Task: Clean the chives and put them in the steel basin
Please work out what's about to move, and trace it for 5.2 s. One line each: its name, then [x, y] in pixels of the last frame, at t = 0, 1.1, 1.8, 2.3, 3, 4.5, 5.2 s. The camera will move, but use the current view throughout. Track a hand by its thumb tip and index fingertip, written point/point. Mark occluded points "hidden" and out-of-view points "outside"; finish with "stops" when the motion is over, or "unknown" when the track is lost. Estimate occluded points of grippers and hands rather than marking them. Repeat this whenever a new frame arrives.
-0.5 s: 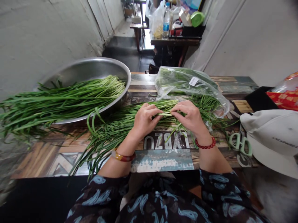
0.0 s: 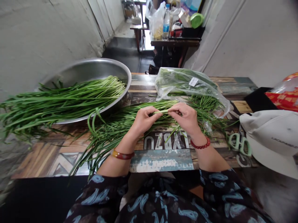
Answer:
small bunch of chives: [149, 116] [149, 115] [149, 116] [139, 112] [147, 117] [146, 118] [148, 119]
single chive stalk: hidden hidden hidden hidden [165, 111] [146, 136] [142, 137]
left hand: [162, 113]/[160, 118] [161, 112]/[161, 116] [161, 112]/[160, 116] [146, 103]/[149, 103] [162, 113]/[158, 121] [160, 111]/[160, 116] [166, 115]/[164, 122]
right hand: [169, 112]/[168, 113] [191, 98]/[187, 103] [180, 102]/[179, 106] [171, 113]/[171, 114] [180, 103]/[175, 107] [172, 113]/[172, 112] [168, 114]/[168, 116]

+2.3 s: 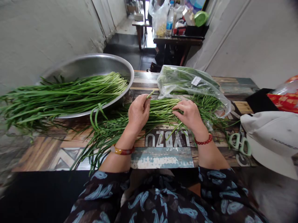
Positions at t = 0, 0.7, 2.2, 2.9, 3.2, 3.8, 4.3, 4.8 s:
small bunch of chives: [142, 108] [149, 114] [148, 115] [151, 116] [150, 116] [150, 118] [142, 113] [146, 117]
single chive stalk: hidden [167, 109] [147, 133] [144, 133] hidden hidden hidden hidden
left hand: [149, 100]/[151, 101] [164, 110]/[160, 118] [163, 108]/[163, 114] [168, 113]/[166, 120] [167, 112]/[164, 118] [166, 113]/[161, 117] [156, 103]/[155, 106] [165, 114]/[163, 115]
right hand: [173, 111]/[173, 112] [182, 101]/[178, 105] [174, 110]/[174, 110] [170, 111]/[170, 113] [182, 100]/[182, 103] [180, 102]/[180, 106] [169, 115]/[169, 115] [175, 107]/[172, 107]

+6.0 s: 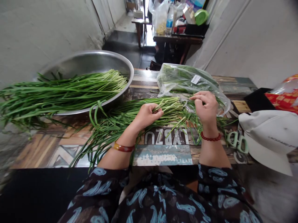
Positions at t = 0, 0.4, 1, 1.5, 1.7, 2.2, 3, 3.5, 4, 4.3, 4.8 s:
small bunch of chives: [149, 115] [150, 115] [151, 115] [152, 115] [149, 114] [149, 113] [147, 107] [147, 108] [149, 115] [148, 115] [149, 112]
left hand: [162, 112]/[160, 116] [162, 113]/[160, 117] [163, 111]/[157, 117] [163, 111]/[160, 118] [159, 109]/[156, 116] [160, 109]/[156, 115] [155, 100]/[153, 107] [158, 104]/[157, 107] [165, 111]/[161, 116] [165, 112]/[160, 116] [160, 110]/[157, 115]
right hand: [197, 98]/[191, 100] [171, 108]/[170, 107] [170, 106]/[171, 106] [172, 106]/[173, 106] [184, 99]/[184, 102] [189, 99]/[192, 93] [173, 113]/[173, 116] [176, 106]/[175, 108] [177, 101]/[174, 105] [167, 111]/[170, 100] [211, 97]/[202, 95]

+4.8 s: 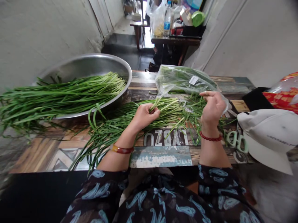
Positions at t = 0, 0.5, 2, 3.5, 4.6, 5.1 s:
small bunch of chives: [148, 114] [150, 114] [152, 117] [98, 190] [133, 183] [147, 156]
left hand: [158, 112]/[156, 116] [160, 114]/[159, 118] [167, 115]/[162, 119] [135, 168]/[125, 168] [150, 165]/[151, 156] [161, 128]/[158, 125]
right hand: [209, 98]/[200, 95] [169, 111]/[168, 111] [170, 110]/[170, 113] [197, 125]/[194, 127] [173, 120]/[172, 120] [182, 117]/[180, 117]

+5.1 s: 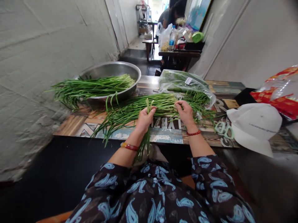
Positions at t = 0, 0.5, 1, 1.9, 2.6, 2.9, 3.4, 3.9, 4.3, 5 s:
small bunch of chives: [147, 129] [148, 126] [150, 122] [147, 128] [137, 129] [130, 130] [140, 144] [137, 142] [139, 138] [144, 137]
single chive stalk: hidden hidden hidden hidden [167, 107] [165, 123] [143, 145] hidden hidden hidden
left hand: [158, 108]/[157, 109] [155, 107]/[156, 108] [164, 110]/[163, 114] [163, 114]/[160, 119] [151, 111]/[151, 111] [136, 106]/[140, 109] [155, 131]/[155, 139] [147, 122]/[149, 124] [149, 116]/[150, 119] [157, 120]/[157, 123]
right hand: [176, 104]/[175, 105] [184, 101]/[182, 102] [180, 103]/[178, 103] [183, 98]/[181, 101] [178, 99]/[172, 103] [181, 103]/[179, 102] [152, 129]/[153, 130] [173, 107]/[171, 108] [173, 107]/[171, 107] [173, 110]/[170, 112]

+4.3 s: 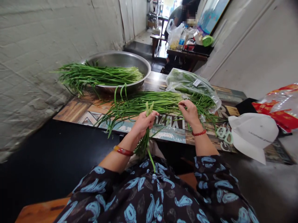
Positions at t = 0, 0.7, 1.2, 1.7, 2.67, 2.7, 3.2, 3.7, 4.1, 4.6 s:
left hand: [159, 111]/[157, 115] [164, 116]/[162, 119] [163, 118]/[163, 119] [163, 119]/[163, 121] [163, 119]/[163, 122] [163, 119]/[163, 122] [164, 118]/[159, 123] [164, 118]/[160, 123] [164, 117]/[163, 122] [164, 118]/[163, 122]
right hand: [179, 106]/[177, 106] [181, 109]/[177, 111] [170, 115]/[170, 117] [186, 107]/[182, 112] [182, 108]/[180, 110] [185, 108]/[182, 110] [180, 112]/[176, 110] [169, 116]/[170, 116] [169, 117]/[168, 117] [176, 109]/[175, 110]

